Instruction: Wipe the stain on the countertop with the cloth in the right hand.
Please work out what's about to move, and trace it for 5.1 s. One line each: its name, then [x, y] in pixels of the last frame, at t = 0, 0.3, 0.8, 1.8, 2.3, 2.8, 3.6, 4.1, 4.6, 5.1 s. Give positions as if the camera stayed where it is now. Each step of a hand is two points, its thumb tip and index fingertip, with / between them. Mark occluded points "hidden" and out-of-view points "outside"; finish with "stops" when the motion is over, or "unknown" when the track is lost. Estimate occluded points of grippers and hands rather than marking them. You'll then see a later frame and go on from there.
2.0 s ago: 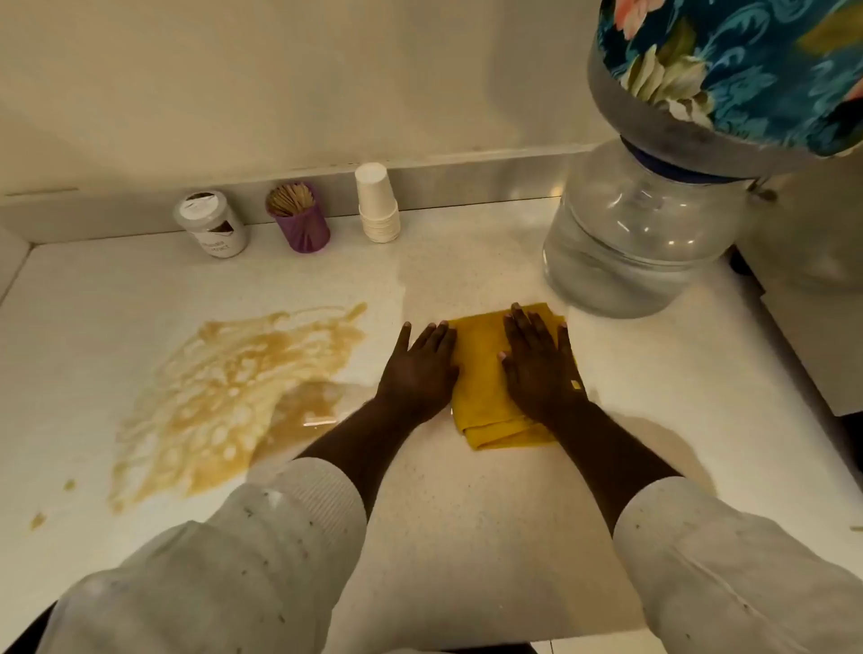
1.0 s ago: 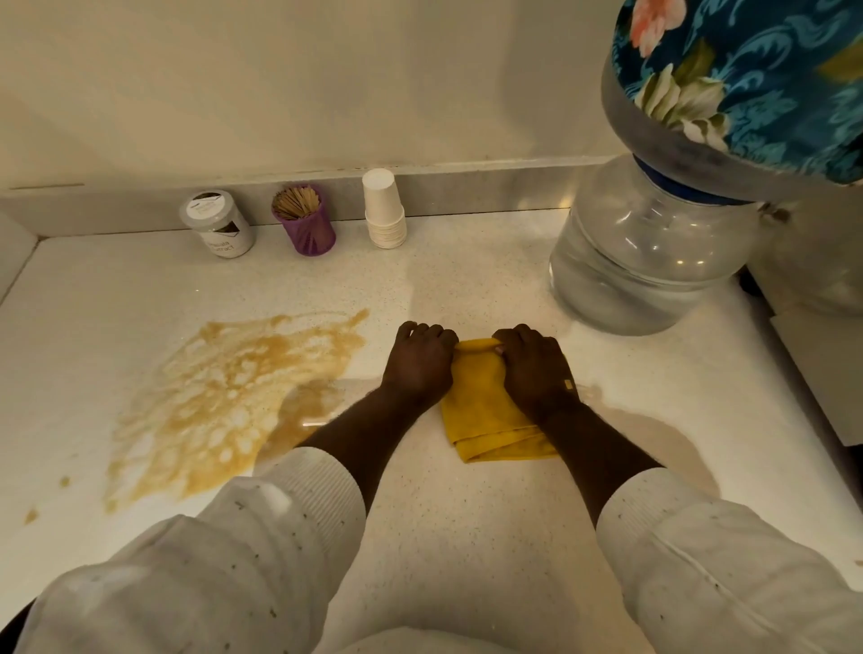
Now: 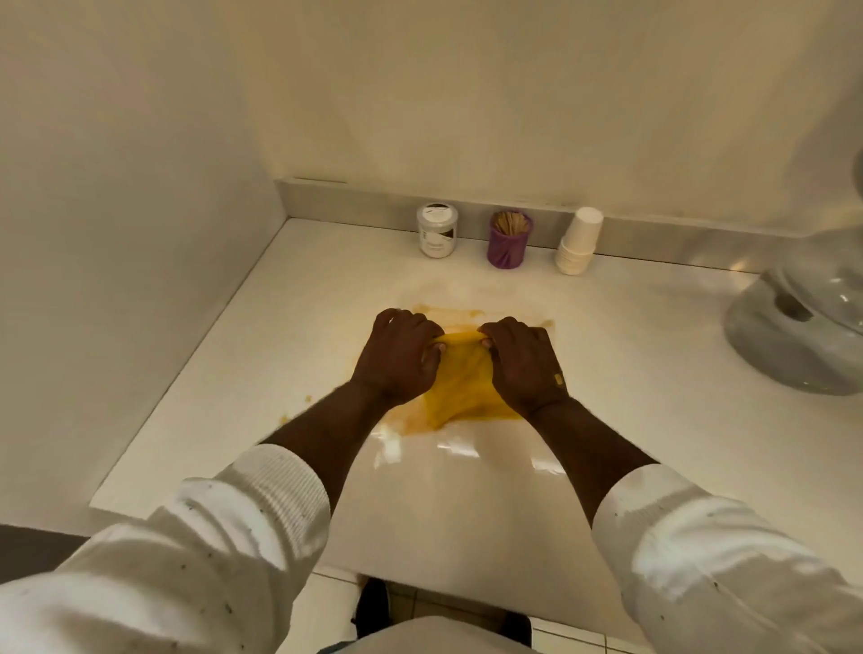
folded yellow cloth: [465, 379] [424, 364] [425, 358] [443, 335] [416, 372] [429, 357] [371, 393] [325, 419] [412, 401] [445, 418]
left hand: [435, 349]/[432, 340] [398, 326]/[402, 318] [399, 320]/[402, 310] [353, 318]/[349, 293] [347, 323]/[344, 293] [304, 326]/[301, 298] [273, 357]/[272, 328] [264, 356]/[264, 332] [302, 343]/[301, 318] [376, 352]/[374, 320]
right hand: [498, 343]/[488, 334] [459, 333]/[452, 320] [448, 329]/[445, 312] [402, 323]/[417, 296] [372, 364]/[387, 331] [387, 342]/[405, 315] [325, 387]/[340, 350] [273, 422]/[288, 379] [363, 389]/[384, 355] [402, 399]/[422, 365]

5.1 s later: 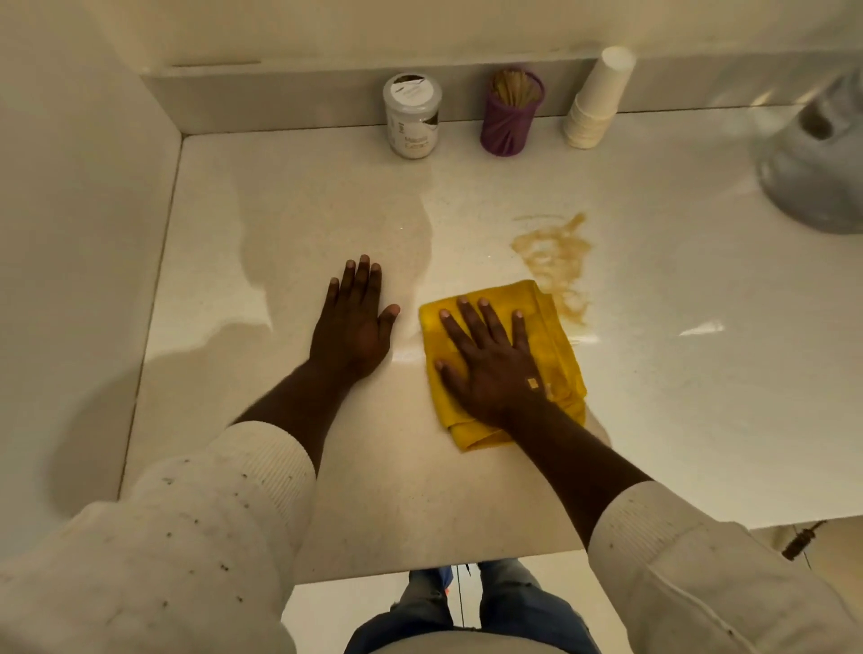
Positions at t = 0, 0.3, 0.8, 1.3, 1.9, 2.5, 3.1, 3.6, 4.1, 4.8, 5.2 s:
folded yellow cloth: [503, 364] [562, 322] [575, 242] [534, 280] [589, 227] [586, 357] [434, 338] [526, 263] [528, 319] [509, 255] [421, 356]
left hand: [393, 306]/[374, 265] [451, 280]/[429, 236] [463, 276]/[442, 231] [460, 275]/[441, 232] [458, 263]/[437, 219] [462, 276]/[438, 235] [344, 285]/[321, 246] [341, 279]/[321, 241] [343, 279]/[322, 241] [341, 277]/[321, 241] [332, 271]/[314, 236]
right hand: [448, 357]/[456, 308] [506, 310]/[519, 266] [521, 225]/[538, 191] [480, 281]/[485, 237] [538, 221]/[551, 185] [526, 343]/[543, 298] [377, 343]/[383, 292] [484, 249]/[507, 215] [478, 305]/[504, 266] [452, 245]/[477, 211] [368, 374]/[372, 321]

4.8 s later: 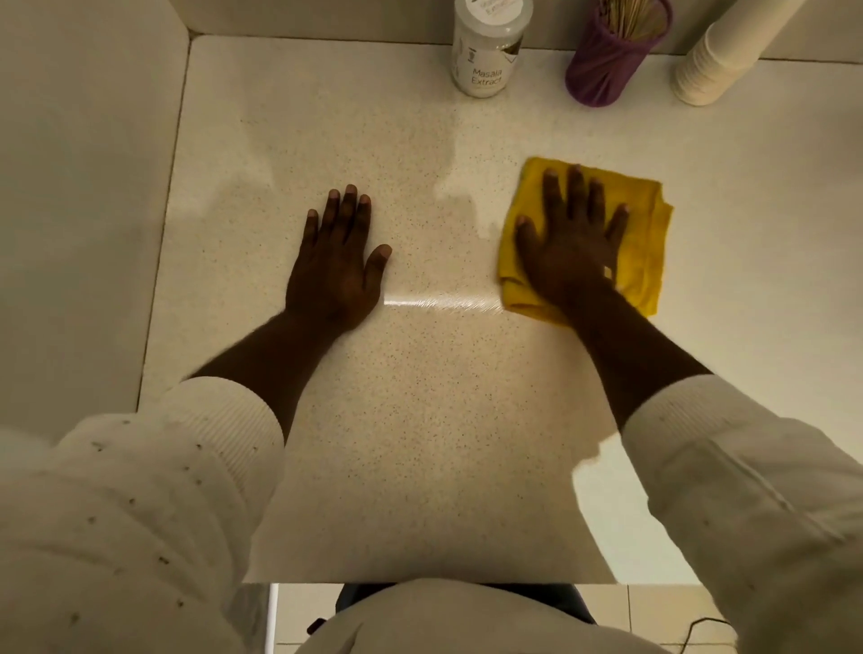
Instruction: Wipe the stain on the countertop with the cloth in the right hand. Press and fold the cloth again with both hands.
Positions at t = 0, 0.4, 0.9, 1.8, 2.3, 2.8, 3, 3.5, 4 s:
folded yellow cloth: [584, 241] [465, 354] [657, 416] [731, 391] [731, 404] outside outside [854, 277] [846, 271]
left hand: [380, 249]/[359, 199] [371, 242]/[352, 194] [532, 356]/[525, 308] [700, 376]/[676, 315] [692, 353]/[680, 334] [851, 311]/[830, 294] outside [832, 234]/[826, 207] [852, 275]/[833, 214]
right hand: [517, 220]/[552, 178] [403, 369]/[413, 307] [590, 398]/[613, 342] [767, 386]/[770, 332] [780, 370]/[766, 346] outside outside outside [853, 266]/outside

